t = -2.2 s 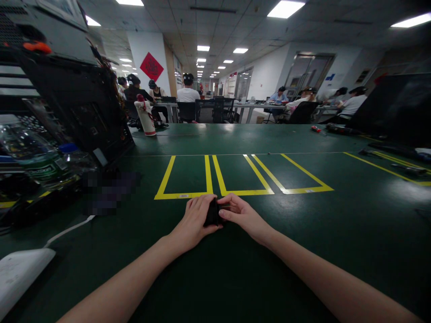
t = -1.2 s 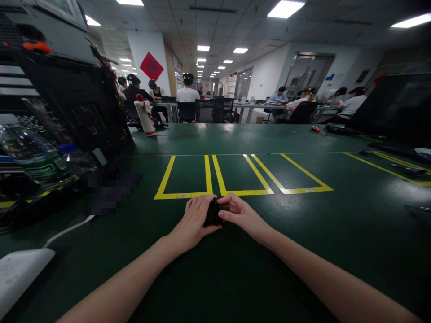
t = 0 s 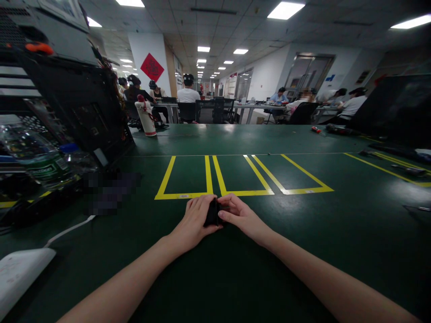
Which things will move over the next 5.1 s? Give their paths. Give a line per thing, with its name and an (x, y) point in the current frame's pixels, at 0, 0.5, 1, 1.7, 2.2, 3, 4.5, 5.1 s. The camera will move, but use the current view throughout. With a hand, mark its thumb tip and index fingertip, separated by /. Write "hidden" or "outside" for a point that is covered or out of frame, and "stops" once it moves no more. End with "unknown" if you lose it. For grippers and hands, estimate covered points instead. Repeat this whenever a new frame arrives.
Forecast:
black computer mouse: (213, 213) (213, 213) (212, 213) (212, 212) (212, 212) (210, 210) hidden outside
right hand: (222, 214)/(218, 203) (222, 214)/(219, 204) (221, 219)/(220, 205) (221, 223)/(220, 206) (221, 217)/(216, 203) (229, 211)/(226, 196) unknown

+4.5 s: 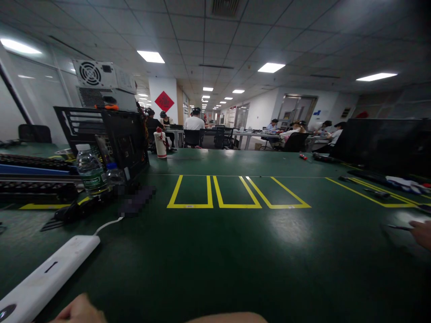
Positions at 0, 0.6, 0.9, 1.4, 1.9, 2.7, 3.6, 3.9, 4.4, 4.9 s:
black computer mouse: hidden (94, 300) (128, 271) (179, 235) (208, 213) stops

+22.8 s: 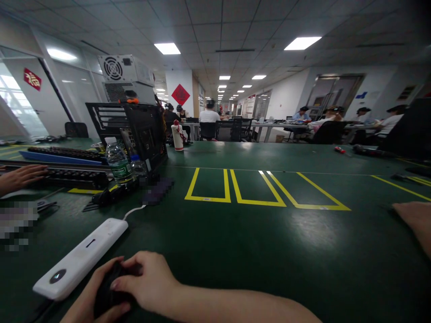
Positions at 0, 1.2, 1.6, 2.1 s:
black computer mouse: (112, 291) (229, 205) stops
left hand: (124, 292)/(121, 260) (236, 217)/(235, 196) stops
right hand: (107, 292)/(119, 268) (236, 202)/(234, 201) (234, 207)/(233, 200) (235, 206)/(231, 200)

